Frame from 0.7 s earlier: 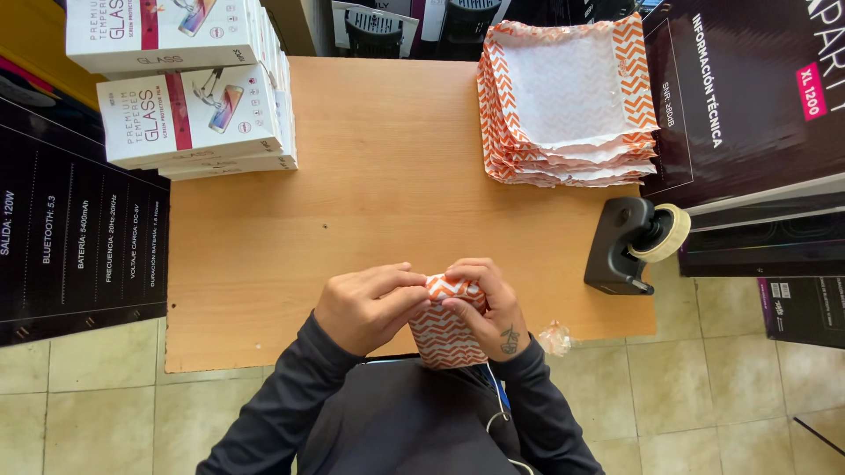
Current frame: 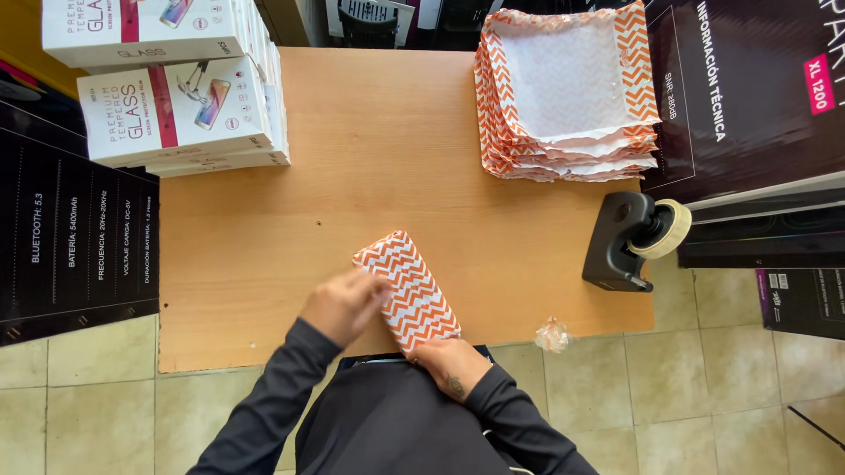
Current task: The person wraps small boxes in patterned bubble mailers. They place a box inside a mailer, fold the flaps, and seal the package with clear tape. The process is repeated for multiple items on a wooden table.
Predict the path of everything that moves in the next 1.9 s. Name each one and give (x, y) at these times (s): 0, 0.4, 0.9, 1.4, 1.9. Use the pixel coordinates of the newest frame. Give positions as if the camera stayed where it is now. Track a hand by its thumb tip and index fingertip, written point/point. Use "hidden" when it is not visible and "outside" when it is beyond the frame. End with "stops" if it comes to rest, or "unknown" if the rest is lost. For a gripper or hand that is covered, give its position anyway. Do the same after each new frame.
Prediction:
light blue smartphone: (387, 360) (387, 360) (378, 383) (376, 391) (406, 401)
left hand: (383, 290)/(380, 280) (395, 384)/(390, 373) (383, 400)/(376, 378) (382, 397)/(372, 380) (390, 389)/(394, 372)
right hand: (418, 361)/(410, 360) (429, 381)/(422, 381) (387, 382)/(392, 375) (380, 383)/(389, 373) (422, 391)/(426, 382)

